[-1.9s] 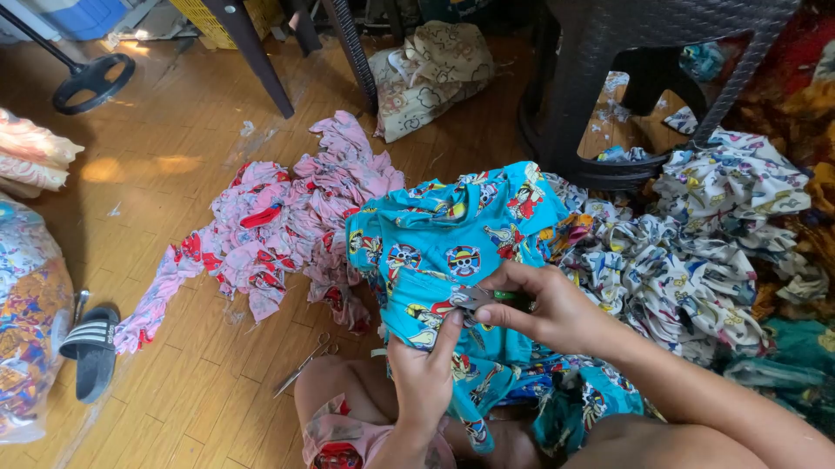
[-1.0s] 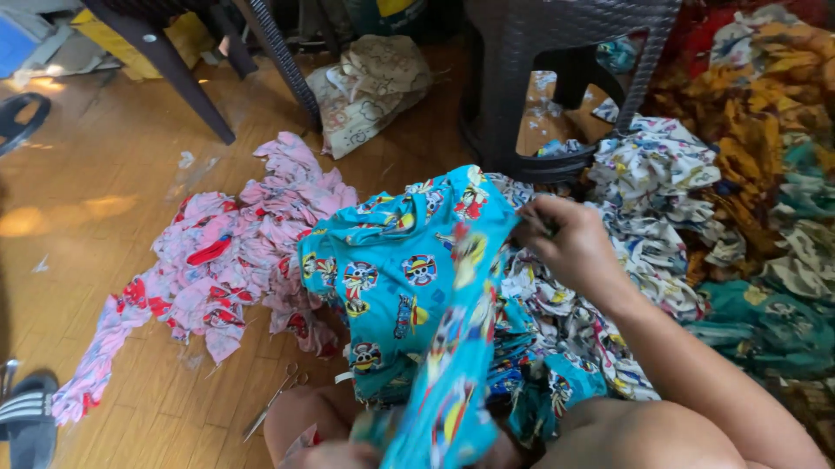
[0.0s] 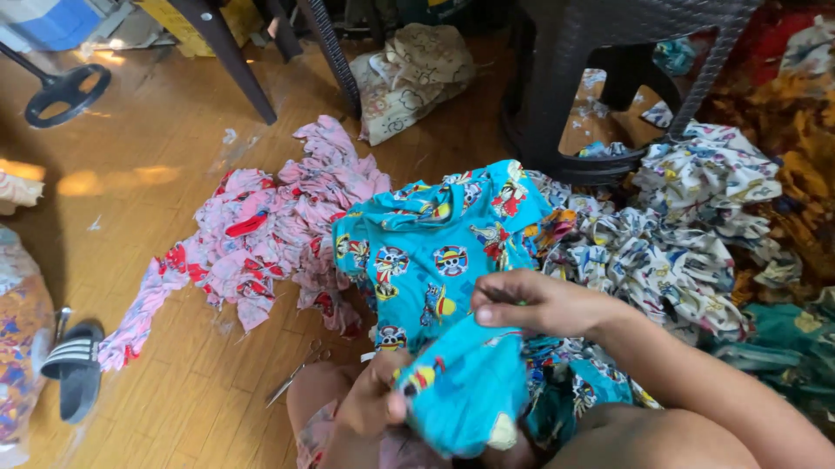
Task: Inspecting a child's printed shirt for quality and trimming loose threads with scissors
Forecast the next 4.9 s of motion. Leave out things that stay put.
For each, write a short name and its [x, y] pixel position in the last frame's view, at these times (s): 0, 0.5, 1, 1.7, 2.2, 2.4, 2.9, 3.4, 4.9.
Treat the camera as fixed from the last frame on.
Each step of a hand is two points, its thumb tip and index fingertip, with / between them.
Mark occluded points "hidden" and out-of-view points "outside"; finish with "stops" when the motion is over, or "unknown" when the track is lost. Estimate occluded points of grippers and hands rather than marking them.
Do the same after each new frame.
teal cartoon-print child's shirt: [467, 384] [434, 327] [427, 314] [438, 324] [457, 290] [454, 294] [458, 315] [444, 222] [380, 285]
small thread snips: [502, 298] [497, 291] [495, 275] [492, 295] [566, 184] [548, 247] [480, 286] hidden hidden
left hand: [398, 404]/[409, 384] [448, 320]/[445, 295] [441, 312]/[402, 276] [474, 327]/[464, 295] [379, 260]/[372, 227] [451, 344]/[432, 341] [429, 254]/[454, 245] [360, 167]/[316, 201] [59, 362]/[89, 355]
right hand: [480, 318]/[489, 323] [471, 336]/[463, 282] [486, 293]/[463, 255] [473, 329]/[467, 311] [531, 200]/[539, 169] [526, 263]/[523, 258] [457, 307]/[446, 289] [495, 121]/[481, 121] [705, 137]/[702, 114]

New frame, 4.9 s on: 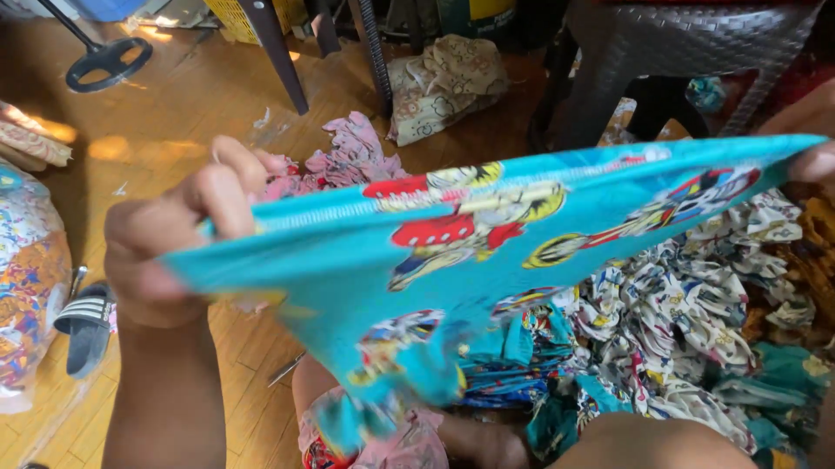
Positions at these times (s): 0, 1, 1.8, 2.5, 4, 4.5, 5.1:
teal cartoon-print child's shirt: [431, 261] [470, 267] [501, 267] [470, 227] stops
teal cartoon-print child's shirt: hidden hidden hidden [826, 370] [459, 313] [458, 332] [453, 335]
small thread snips: hidden hidden [540, 209] hidden [490, 248] [513, 275] [489, 275]
left hand: [188, 271]/[206, 271] [401, 355]/[408, 336] [413, 234]/[397, 209] [329, 294]/[306, 275] [441, 291]/[439, 295] [422, 313]/[434, 287] [434, 315]/[441, 290]
right hand: [747, 160]/[745, 140] [569, 364]/[542, 337] [537, 219]/[536, 189] outside [472, 250]/[458, 248] [484, 291]/[482, 295] [466, 286]/[473, 304]

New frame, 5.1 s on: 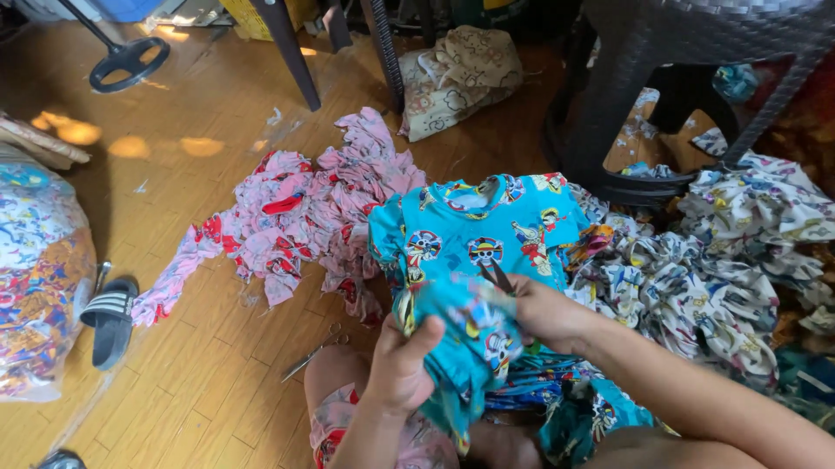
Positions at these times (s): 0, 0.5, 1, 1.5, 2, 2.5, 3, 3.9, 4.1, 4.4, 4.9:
teal cartoon-print child's shirt: [459, 341] [430, 327] [444, 325] [450, 331] [476, 332] [482, 372] [494, 342] [427, 335] [434, 321] [451, 332] [457, 332]
small thread snips: [498, 279] [501, 292] [499, 286] [486, 292] [557, 242] [525, 299] [537, 268] [520, 260] [514, 287] [501, 287] [500, 288]
left hand: [439, 322]/[447, 295] [434, 296]/[394, 263] [448, 301]/[414, 267] [455, 302]/[422, 269] [460, 374]/[422, 379] [445, 336]/[418, 357] [470, 318]/[458, 305] [459, 317]/[415, 258] [455, 302]/[419, 272] [458, 296]/[413, 264] [457, 294]/[400, 252]
right hand: [474, 289]/[482, 308] [492, 318]/[487, 283] [493, 298]/[487, 283] [483, 310]/[479, 290] [552, 239]/[544, 250] [504, 325]/[497, 328] [507, 286]/[512, 293] [507, 277]/[494, 245] [506, 310]/[497, 279] [497, 311]/[487, 280] [496, 310]/[486, 282]

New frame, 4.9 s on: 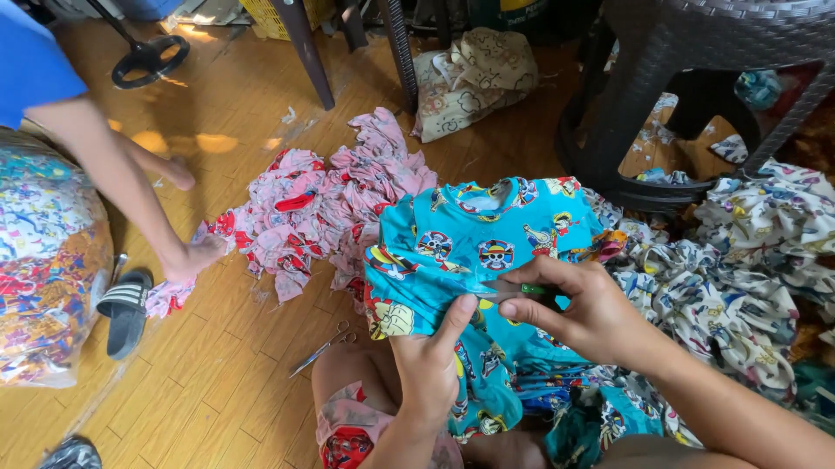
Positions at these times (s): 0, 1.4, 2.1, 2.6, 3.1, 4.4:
teal cartoon-print child's shirt: [467, 332] [472, 333] [489, 286] [481, 283] [424, 225] [484, 283]
small thread snips: [511, 290] [522, 285] [591, 204] [586, 250] [481, 286] [587, 339]
left hand: [469, 295]/[412, 251] [473, 298]/[431, 257] [410, 256]/[405, 212] [547, 326]/[542, 322] [370, 136]/[388, 157] [390, 359]/[404, 352]
right hand: [507, 312]/[498, 283] [508, 296]/[504, 286] [565, 211]/[577, 183] [560, 254]/[541, 267] [464, 303]/[481, 296] [595, 354]/[574, 354]

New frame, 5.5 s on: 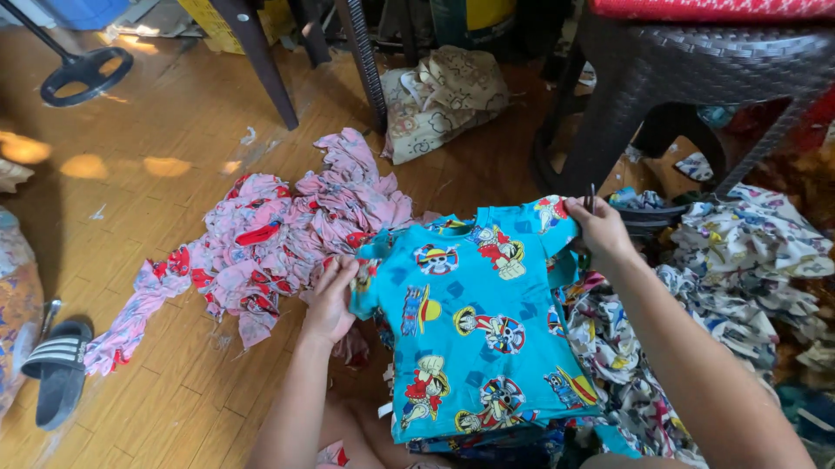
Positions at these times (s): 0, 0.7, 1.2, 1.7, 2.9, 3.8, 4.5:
teal cartoon-print child's shirt: hidden hidden hidden hidden hidden [576, 387] [476, 410]
small thread snips: [590, 199] [603, 213] [616, 211] hidden hidden hidden [534, 321]
left hand: [355, 262]/[350, 271] [359, 266]/[335, 257] [341, 263]/[330, 257] [353, 245]/[326, 228] [361, 355]/[329, 327] [506, 354]/[507, 313] [418, 371]/[424, 356]
right hand: [567, 198]/[570, 205] [589, 204]/[585, 214] [605, 207]/[604, 206] [522, 250]/[518, 221] [798, 349]/[815, 379] outside/[693, 462] [520, 322]/[512, 331]

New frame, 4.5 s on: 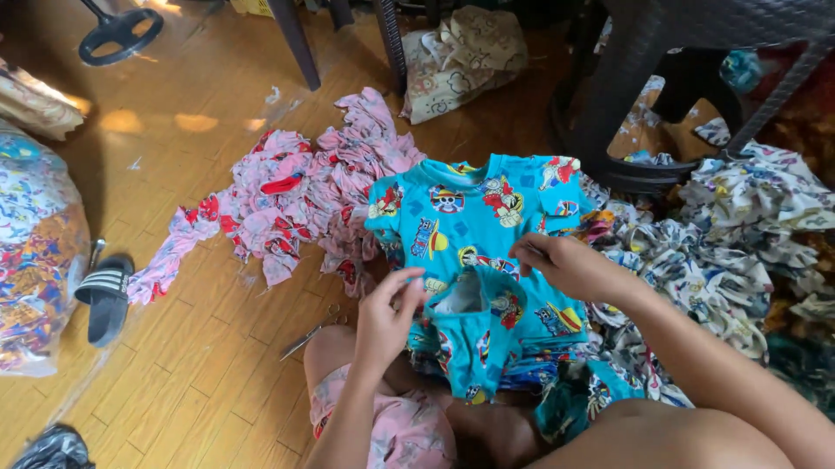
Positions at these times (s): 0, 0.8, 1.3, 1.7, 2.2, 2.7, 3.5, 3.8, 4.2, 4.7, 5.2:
teal cartoon-print child's shirt: [476, 326] [509, 326] [479, 334] [467, 337] [447, 323] [465, 324] [465, 324] [465, 325] [468, 328] [484, 296] [477, 358]
small thread snips: [535, 251] [567, 253] [543, 256] [523, 264] [514, 271] [500, 279] [499, 275] [510, 263] [505, 268] [645, 201] [526, 312]
left hand: [426, 287]/[432, 277] [429, 306]/[432, 318] [458, 311]/[459, 284] [444, 316]/[462, 309] [456, 294]/[434, 270] [472, 285]/[454, 264] [467, 285]/[446, 265] [464, 282]/[446, 269] [464, 282]/[432, 254] [425, 319]/[412, 276] [482, 343]/[458, 271]
right hand: [522, 251]/[514, 261] [538, 276]/[528, 277] [513, 278]/[512, 287] [495, 290]/[505, 296] [512, 289]/[495, 254] [498, 298]/[488, 272] [496, 295]/[489, 267] [504, 282]/[499, 264] [499, 286]/[493, 267] [599, 215]/[602, 208] [522, 335]/[522, 310]

